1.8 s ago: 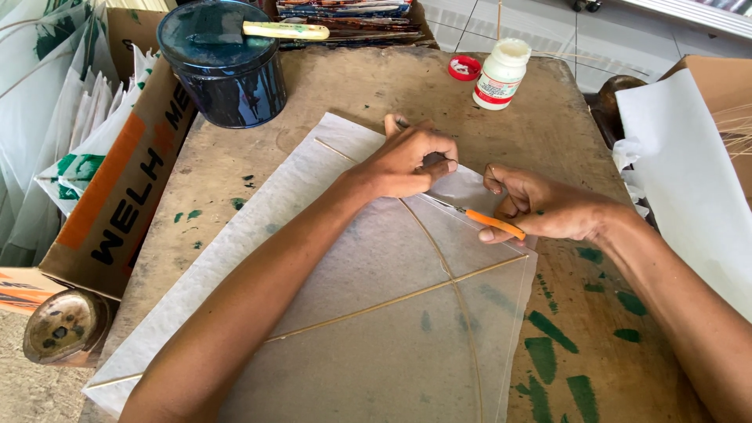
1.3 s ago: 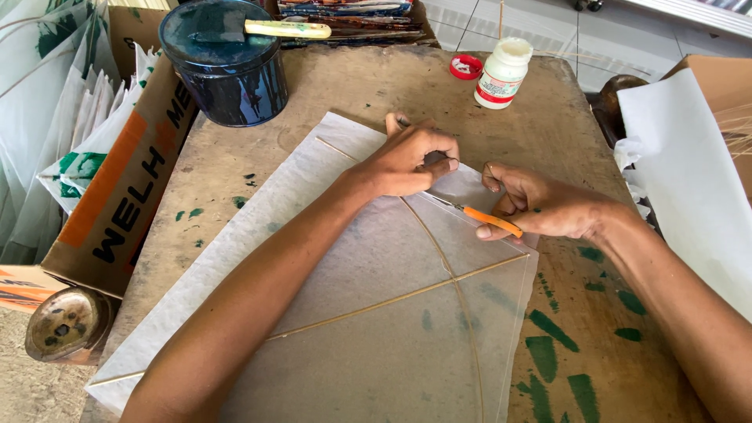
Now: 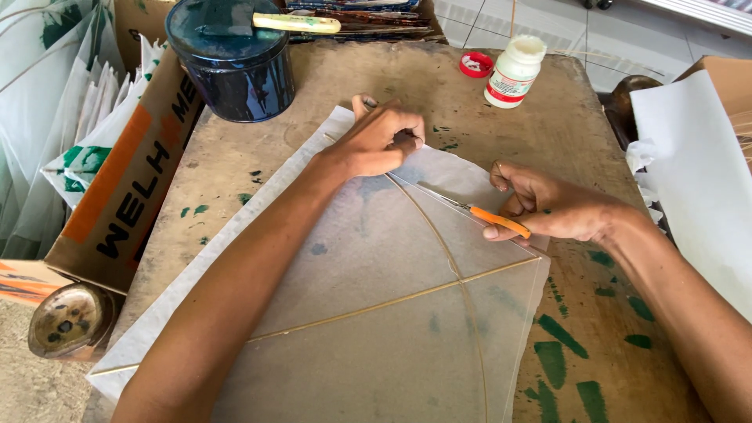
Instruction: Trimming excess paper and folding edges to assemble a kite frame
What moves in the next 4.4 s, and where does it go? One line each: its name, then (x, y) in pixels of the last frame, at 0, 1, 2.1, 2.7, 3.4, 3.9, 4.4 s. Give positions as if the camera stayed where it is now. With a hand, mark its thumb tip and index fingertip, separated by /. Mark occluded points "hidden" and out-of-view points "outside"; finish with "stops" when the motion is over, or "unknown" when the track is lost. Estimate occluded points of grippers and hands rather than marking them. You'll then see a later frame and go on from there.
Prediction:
orange-handled scissors: (476, 211) (471, 207) (461, 201) (457, 198) stops
left hand: (401, 143)/(414, 153) (418, 146)/(414, 151) stops
right hand: (483, 238)/(503, 202) (480, 235)/(492, 193) (466, 222)/(483, 187) (462, 216)/(478, 184) (459, 212)/(475, 183) (460, 215)/(476, 184) (460, 219)/(477, 185)

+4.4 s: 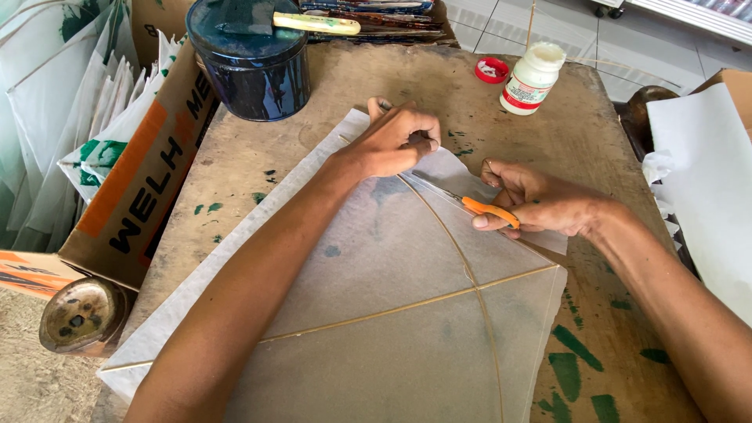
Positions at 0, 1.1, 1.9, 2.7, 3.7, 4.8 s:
orange-handled scissors: (469, 203) (463, 200) (460, 198) (455, 195) (452, 192) (445, 190)
right hand: (474, 226)/(491, 192) (466, 220)/(485, 189) (463, 217)/(482, 183) (455, 216)/(475, 179) (455, 213)/(474, 180) (449, 213)/(466, 175)

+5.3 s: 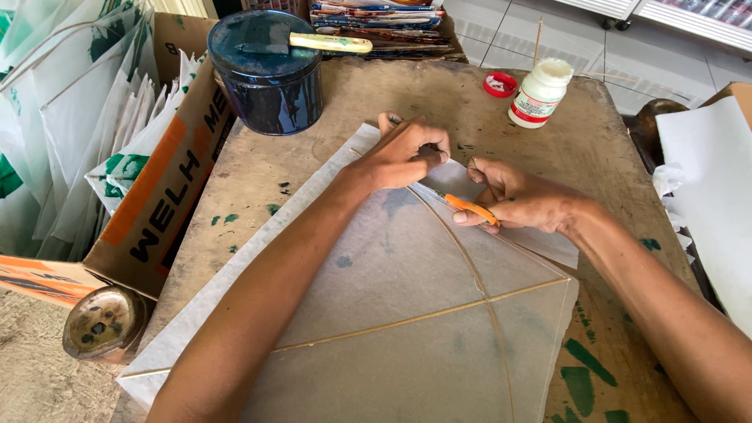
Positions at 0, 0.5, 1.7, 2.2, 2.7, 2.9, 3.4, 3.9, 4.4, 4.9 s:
orange-handled scissors: (452, 200) (452, 202) (446, 197) (442, 195) (439, 192) (439, 192) (438, 191) (436, 189) (435, 188) (431, 186)
left hand: (443, 162)/(439, 166) (406, 133)/(405, 138) (398, 141)/(399, 145) stops
right hand: (455, 220)/(474, 186) (456, 218)/(473, 185) (447, 215)/(466, 183) (444, 212)/(463, 182) (439, 210)/(461, 179) (440, 212)/(460, 180) (437, 211)/(457, 178) (437, 210)/(457, 175) (436, 210)/(455, 175) (431, 206)/(450, 171)

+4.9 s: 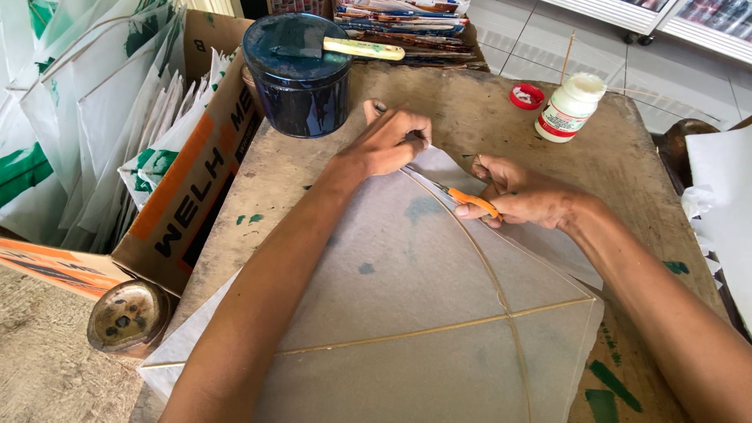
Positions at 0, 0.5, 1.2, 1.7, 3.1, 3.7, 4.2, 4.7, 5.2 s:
orange-handled scissors: (456, 195) (454, 194) (452, 192) (449, 189) (493, 219) (509, 218) (510, 216) (521, 214) (526, 211)
white paper kite with bamboo frame: (399, 308) (400, 308) (400, 307) (399, 307) (388, 313) (397, 332) (399, 335) stops
left hand: (423, 148)/(424, 153) (422, 148)/(423, 153) (424, 147)/(422, 152) (422, 147)/(422, 151) (410, 165)/(426, 154) (448, 272)/(450, 264) (478, 277)/(492, 273) (490, 275)/(491, 277) (471, 275)/(497, 285)
right hand: (455, 215)/(476, 181) (456, 212)/(476, 179) (453, 209)/(471, 178) (450, 206)/(468, 175) (501, 245)/(518, 202) (502, 244)/(538, 204) (511, 243)/(542, 201) (527, 245)/(555, 201) (537, 238)/(563, 196)

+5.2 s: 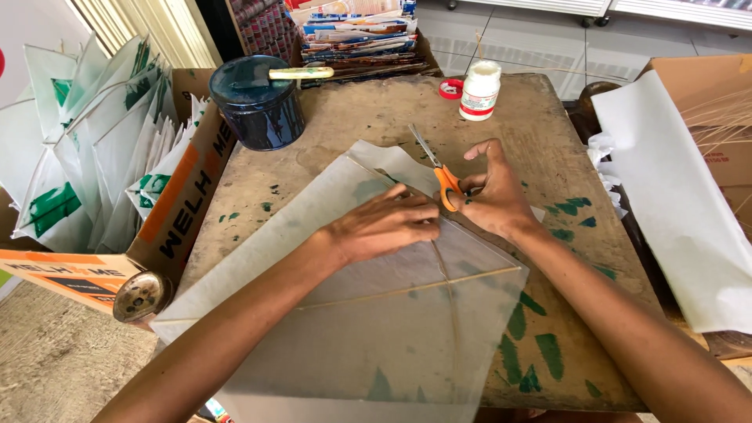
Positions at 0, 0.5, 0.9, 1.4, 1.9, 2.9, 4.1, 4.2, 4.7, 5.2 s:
orange-handled scissors: (441, 174) (444, 177) (448, 174) (423, 194) (421, 202) (414, 200) (399, 186) stops
white paper kite with bamboo frame: (357, 288) (378, 310) (378, 307) (372, 303) (374, 303) (376, 302) (382, 299) stops
left hand: (410, 234)/(425, 236) (434, 238)/(434, 239) (381, 165)/(393, 154) (380, 160)/(386, 157) (382, 166)/(384, 161) (369, 149)/(381, 149) (371, 152)/(375, 146) stops
right hand: (452, 193)/(467, 157) (456, 196)/(471, 158) (455, 195)/(472, 158) (423, 216)/(437, 180) (422, 227)/(440, 191) (413, 221)/(430, 185) (400, 205)/(416, 172) stops

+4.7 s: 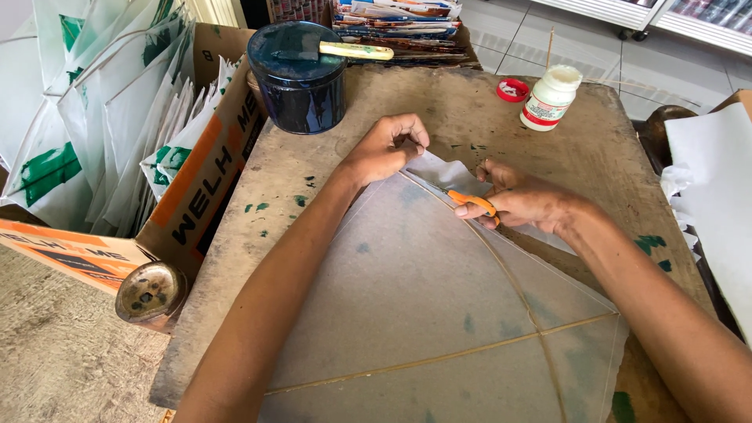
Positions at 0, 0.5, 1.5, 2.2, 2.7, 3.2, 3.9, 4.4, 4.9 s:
orange-handled scissors: (455, 195) (454, 195) (453, 195) (450, 194) (448, 193) (446, 191) (444, 189) (442, 188) (439, 181)
right hand: (456, 216)/(472, 183) (455, 216)/(473, 184) (454, 215)/(472, 185) (452, 214)/(470, 182) (450, 212)/(468, 180) (447, 210)/(465, 178) (443, 207)/(463, 176) (441, 206)/(460, 174) (438, 194)/(455, 168)

